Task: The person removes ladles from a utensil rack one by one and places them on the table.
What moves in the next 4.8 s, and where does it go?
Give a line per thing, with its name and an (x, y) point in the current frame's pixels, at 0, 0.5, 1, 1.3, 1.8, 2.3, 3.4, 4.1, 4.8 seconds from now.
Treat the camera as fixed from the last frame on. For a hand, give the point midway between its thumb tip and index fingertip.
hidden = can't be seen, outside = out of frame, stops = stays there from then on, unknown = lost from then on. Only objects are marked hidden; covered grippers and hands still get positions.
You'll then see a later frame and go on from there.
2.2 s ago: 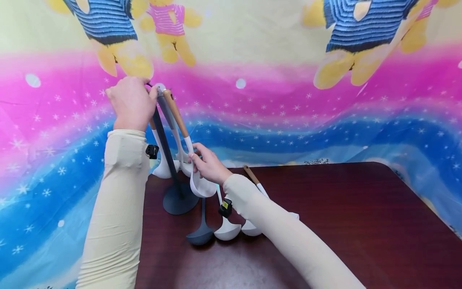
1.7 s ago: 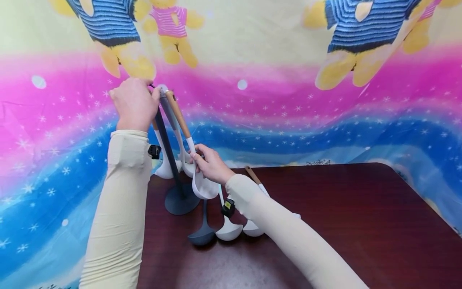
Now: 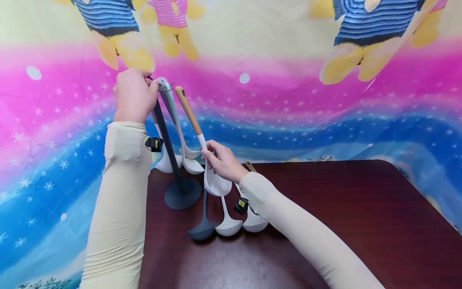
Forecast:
white ladle with wooden handle: (204, 146) (219, 149) (235, 148) (242, 149) (258, 155) (278, 161) (293, 186) (294, 190) (295, 192)
right hand: (203, 152) (218, 155) (235, 154) (242, 156) (259, 163) (280, 169) (294, 191) (297, 192) (296, 198)

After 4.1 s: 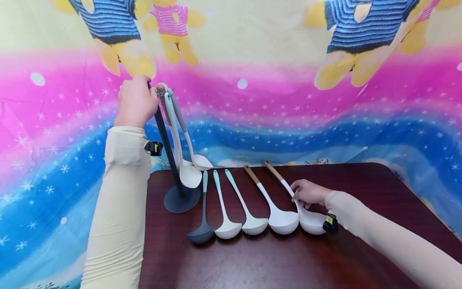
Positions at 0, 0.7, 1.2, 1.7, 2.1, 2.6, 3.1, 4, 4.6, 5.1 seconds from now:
cream ladle with mint handle: (178, 142) (178, 142) (178, 142) (178, 142) (178, 142) (178, 142) (178, 142) (183, 149) stops
right hand: (295, 194) (294, 200) (294, 195) (284, 184) (250, 172) (211, 162) (188, 156) (179, 152) (179, 156) (180, 157)

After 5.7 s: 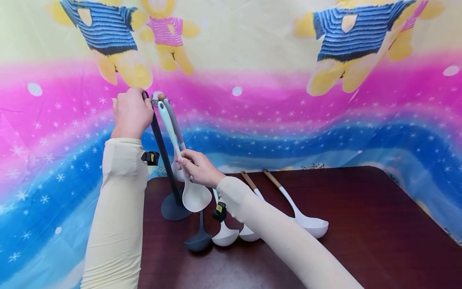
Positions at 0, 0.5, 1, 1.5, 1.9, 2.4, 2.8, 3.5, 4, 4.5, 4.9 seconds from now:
cream ladle with mint handle: (178, 157) (188, 156) (216, 159) (247, 163) (263, 165) (284, 167) (299, 172) (317, 182) (317, 191) (313, 198) (311, 200)
right hand: (177, 162) (188, 162) (215, 163) (247, 166) (263, 167) (284, 169) (299, 174) (317, 183) (317, 193) (314, 200) (315, 200)

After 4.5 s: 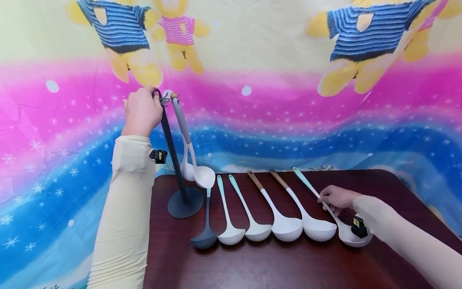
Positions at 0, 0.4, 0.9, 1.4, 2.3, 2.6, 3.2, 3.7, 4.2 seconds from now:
white ladle with grey handle: (191, 148) (191, 148) (191, 148) (191, 148) (191, 148) (192, 149) (194, 152) (196, 152) (202, 151)
right hand: (322, 203) (323, 202) (323, 197) (300, 187) (209, 163) (194, 156) (191, 153) (193, 153) (199, 152)

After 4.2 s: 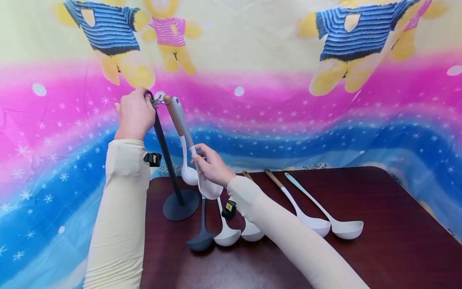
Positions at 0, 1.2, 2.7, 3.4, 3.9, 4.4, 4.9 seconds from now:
white ladle with grey handle: (194, 153) (255, 160) (341, 174) (345, 194) (344, 202) (340, 203) (339, 202)
right hand: (192, 154) (253, 162) (342, 176) (349, 196) (349, 206) (346, 208) (347, 200)

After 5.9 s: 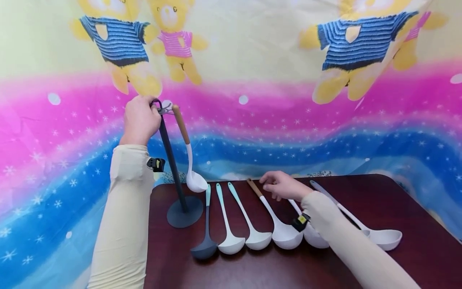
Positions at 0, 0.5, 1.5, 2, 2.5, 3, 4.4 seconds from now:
white ladle with wooden handle: (190, 154) (190, 154) (189, 160) (195, 158) (202, 161) (226, 163) hidden
right hand: (265, 186) (218, 177) (187, 164) (194, 162) (200, 165) (224, 168) unknown

